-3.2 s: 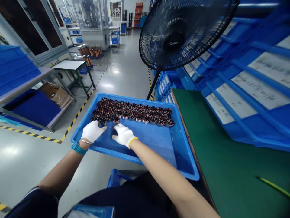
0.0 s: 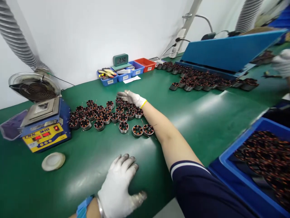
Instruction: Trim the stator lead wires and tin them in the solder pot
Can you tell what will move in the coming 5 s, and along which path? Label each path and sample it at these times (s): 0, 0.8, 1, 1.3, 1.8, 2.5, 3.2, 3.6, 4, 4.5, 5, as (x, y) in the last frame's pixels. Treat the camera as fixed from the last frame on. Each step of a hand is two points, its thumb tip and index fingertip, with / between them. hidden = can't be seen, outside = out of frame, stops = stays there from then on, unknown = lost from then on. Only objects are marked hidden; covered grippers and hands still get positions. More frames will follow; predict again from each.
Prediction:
copper-wound stator: (148, 130) (148, 130) (148, 130) (117, 178) outside (34, 214) outside outside outside (63, 189) (76, 169)
bunch of copper-wound stators: (111, 113) (89, 128) (85, 127) stops
left hand: (142, 196)/(139, 167) outside/(104, 216) outside outside outside outside outside outside outside outside outside/(5, 213)
right hand: (123, 88)/(118, 95) (105, 115)/(111, 108) (119, 132)/(119, 120) (106, 216)/(111, 187) outside outside outside outside outside outside (40, 202)/(42, 176)

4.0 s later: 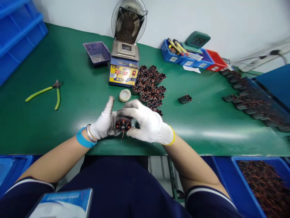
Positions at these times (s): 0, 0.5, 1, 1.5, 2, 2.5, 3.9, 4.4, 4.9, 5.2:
copper-wound stator: (123, 124) (138, 114) (143, 109) (134, 99) (126, 100) (129, 95) (138, 27) (134, 27) (116, 121) (114, 119)
small white flux cup: (125, 95) (125, 95) (125, 95) (125, 96) (118, 97) (119, 97) (115, 92) stops
left hand: (114, 95)/(126, 119) (114, 102)/(112, 109) (114, 101)/(114, 106) (127, 102)/(122, 84) (119, 99)/(117, 89) (121, 102)/(116, 90) (114, 84)/(107, 76) (110, 80)/(105, 75) unknown
right hand: (126, 130)/(118, 113) (135, 119)/(138, 103) (136, 113)/(143, 99) (130, 103)/(134, 92) (123, 105)/(125, 94) (126, 101)/(128, 88) (136, 32)/(138, 28) (128, 29)/(133, 33) (112, 127)/(118, 112) (127, 133)/(135, 115)

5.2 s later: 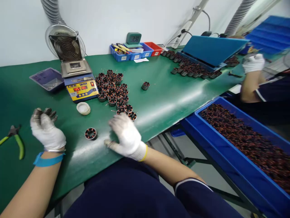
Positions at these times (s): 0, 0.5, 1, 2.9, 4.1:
copper-wound stator: (120, 124) (118, 123) (68, 127) (94, 122) (95, 128)
left hand: (46, 115)/(41, 110) (55, 123)/(52, 115) (54, 117)/(76, 121) (87, 135)/(84, 137) (63, 136)/(64, 143)
right hand: (105, 141)/(104, 122) (114, 126)/(111, 117) (78, 129)/(81, 112) (94, 126)/(82, 117) (98, 129)/(82, 123)

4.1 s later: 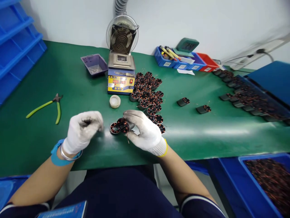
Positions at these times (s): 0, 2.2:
copper-wound stator: (123, 125) (125, 98)
left hand: (102, 123)/(101, 130) (113, 112)/(112, 100)
right hand: (131, 129)/(123, 118) (124, 103)/(121, 100)

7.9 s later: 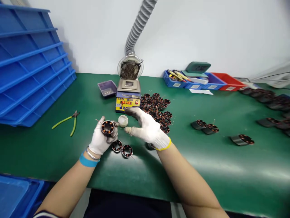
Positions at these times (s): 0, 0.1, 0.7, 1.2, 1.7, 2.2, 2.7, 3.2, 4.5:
copper-wound stator: (108, 128) (110, 130) (107, 132) (114, 138) (111, 130) (114, 142) (131, 137) (132, 137) (128, 122)
left hand: (105, 117)/(117, 126) (105, 117)/(115, 125) (98, 119)/(98, 127) (104, 122)/(104, 128) (106, 120)/(121, 128) (111, 123)/(114, 139) (127, 137)/(121, 146) (115, 129)/(112, 131) (116, 124)/(120, 118)
right hand: (123, 130)/(125, 111) (117, 130)/(119, 115) (112, 124)/(112, 125) (116, 129)/(117, 131) (147, 111)/(147, 113) (122, 144)/(110, 132) (131, 139)/(129, 131) (133, 139)/(129, 131) (129, 127)/(128, 118)

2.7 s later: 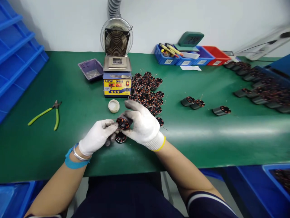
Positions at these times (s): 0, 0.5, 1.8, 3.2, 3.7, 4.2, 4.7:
copper-wound stator: (123, 124) (125, 122) (119, 107) (121, 46) (119, 46) (138, 74) (132, 142)
left hand: (119, 125)/(113, 135) (104, 117)/(101, 120) (106, 111)/(109, 103) (102, 106)/(102, 102) (104, 106)/(104, 102) (104, 106)/(104, 102) (103, 105)/(102, 102)
right hand: (123, 125)/(121, 117) (126, 125)/(121, 117) (121, 112)/(119, 103) (114, 52)/(115, 47) (114, 50)/(122, 44) (133, 71)/(135, 72) (127, 155)/(136, 132)

